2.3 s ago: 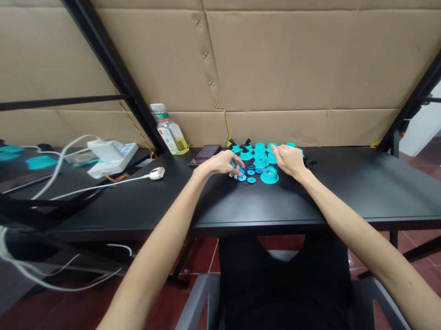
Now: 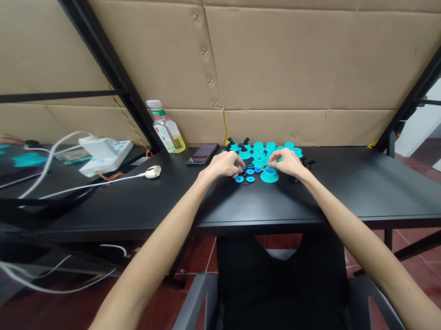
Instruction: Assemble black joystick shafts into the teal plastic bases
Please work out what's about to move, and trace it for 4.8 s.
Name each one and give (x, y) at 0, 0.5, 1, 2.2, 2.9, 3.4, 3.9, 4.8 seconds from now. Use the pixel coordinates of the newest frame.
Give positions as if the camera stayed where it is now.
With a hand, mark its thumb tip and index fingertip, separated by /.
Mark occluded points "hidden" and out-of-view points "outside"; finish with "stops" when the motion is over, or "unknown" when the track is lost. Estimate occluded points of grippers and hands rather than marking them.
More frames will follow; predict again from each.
thin black ring: (241, 171) (250, 162) (263, 159) (269, 167) (270, 168) (269, 168) hidden hidden
left hand: (239, 170)/(245, 169) (249, 163)/(249, 163) (263, 158)/(260, 164) (273, 178)/(269, 163) (272, 177)/(267, 173) (272, 177)/(269, 171) (272, 178)/(267, 169) (271, 177)/(271, 159)
right hand: (271, 165)/(269, 166) (264, 160)/(264, 159) (265, 158)/(267, 160) (273, 168)/(272, 170) (274, 168)/(272, 169) (275, 168)/(271, 170) (274, 163)/(272, 166) (294, 173)/(301, 174)

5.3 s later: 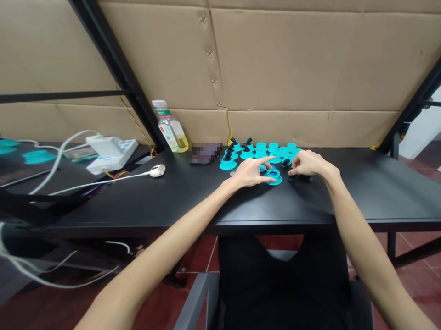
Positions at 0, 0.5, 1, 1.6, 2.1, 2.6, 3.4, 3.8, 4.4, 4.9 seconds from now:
black joystick shaft: (292, 173) (274, 169) stops
left hand: (276, 180)/(276, 158) (276, 181)/(272, 149) (276, 180)/(272, 149) (276, 180)/(273, 149) (277, 181)/(271, 149) (277, 181)/(269, 149) (278, 181)/(269, 152) (277, 181)/(272, 154) stops
right hand: (292, 173)/(298, 173) (279, 169)/(276, 170) (277, 170)/(273, 170) (277, 169)/(272, 168) (273, 168)/(272, 168) (267, 168)/(279, 167) (268, 166)/(280, 175) (269, 159)/(277, 167) (271, 169)/(274, 170) (269, 159)/(284, 168)

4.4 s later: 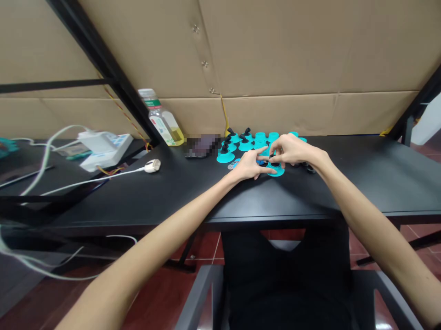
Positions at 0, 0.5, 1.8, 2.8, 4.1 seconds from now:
right hand: (270, 162)/(274, 163) (268, 151)/(285, 160) (274, 157)/(274, 160) (276, 150)/(278, 157) (277, 154)/(286, 162)

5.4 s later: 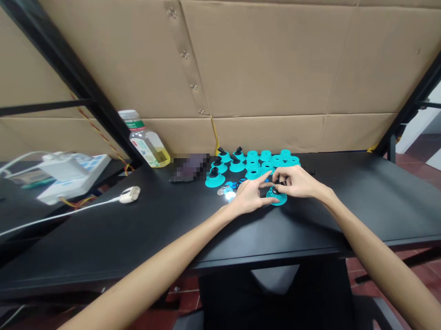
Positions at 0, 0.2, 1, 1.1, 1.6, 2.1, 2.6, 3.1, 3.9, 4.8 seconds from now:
right hand: (278, 187)/(275, 185) (277, 187)/(275, 187) (278, 190)/(272, 189) (277, 189)/(272, 189) (270, 179)/(279, 184) (272, 174)/(283, 182) (270, 182)/(291, 189) (276, 188)/(272, 188) (274, 173)/(287, 184) (277, 181)/(294, 188)

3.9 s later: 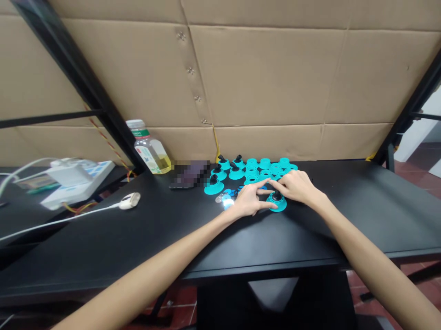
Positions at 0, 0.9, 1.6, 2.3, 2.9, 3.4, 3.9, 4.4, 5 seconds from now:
teal plastic base: (278, 204) (278, 206) (276, 204) (269, 200) (271, 198) (268, 196) (249, 180) (233, 178) (232, 179)
black joystick shaft: (277, 195) (278, 197) (275, 196) (269, 192) (272, 190) (272, 186) (255, 170) (235, 170) (234, 171)
left hand: (280, 207)/(272, 179) (279, 208)/(274, 179) (279, 206)/(273, 176) (273, 202)/(271, 178) (273, 203)/(272, 176) (272, 202)/(270, 174) (258, 181)/(252, 169) (240, 179)/(231, 172) (237, 178)/(228, 175)
right hand: (272, 180)/(285, 192) (274, 189)/(292, 196) (270, 192)/(287, 198) (265, 188)/(278, 195) (267, 184)/(282, 193) (269, 187)/(280, 191) (271, 175)/(274, 175) (271, 176)/(278, 185) (270, 179)/(282, 190)

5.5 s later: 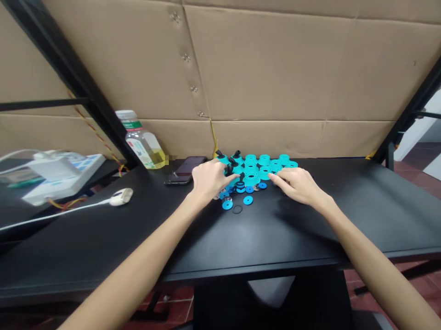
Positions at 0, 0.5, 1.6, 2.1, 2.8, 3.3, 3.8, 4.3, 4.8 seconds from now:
teal plastic base: (252, 180) (249, 180) (268, 195) (265, 200) stops
left hand: (238, 172)/(226, 171) (255, 179)/(251, 179) (265, 197)/(266, 195) (247, 182)/(250, 178) (256, 190)/(255, 189) (254, 185)/(253, 189) (250, 182)/(252, 185) (253, 176)/(254, 178) (256, 176)/(255, 170)
right hand: (271, 177)/(285, 189) (271, 179)/(281, 190) (281, 173)/(288, 183) (270, 182)/(267, 181) (263, 187)/(261, 189) (269, 181)/(267, 187) (262, 183)/(260, 184) (258, 175)/(257, 179) (256, 180)/(257, 178)

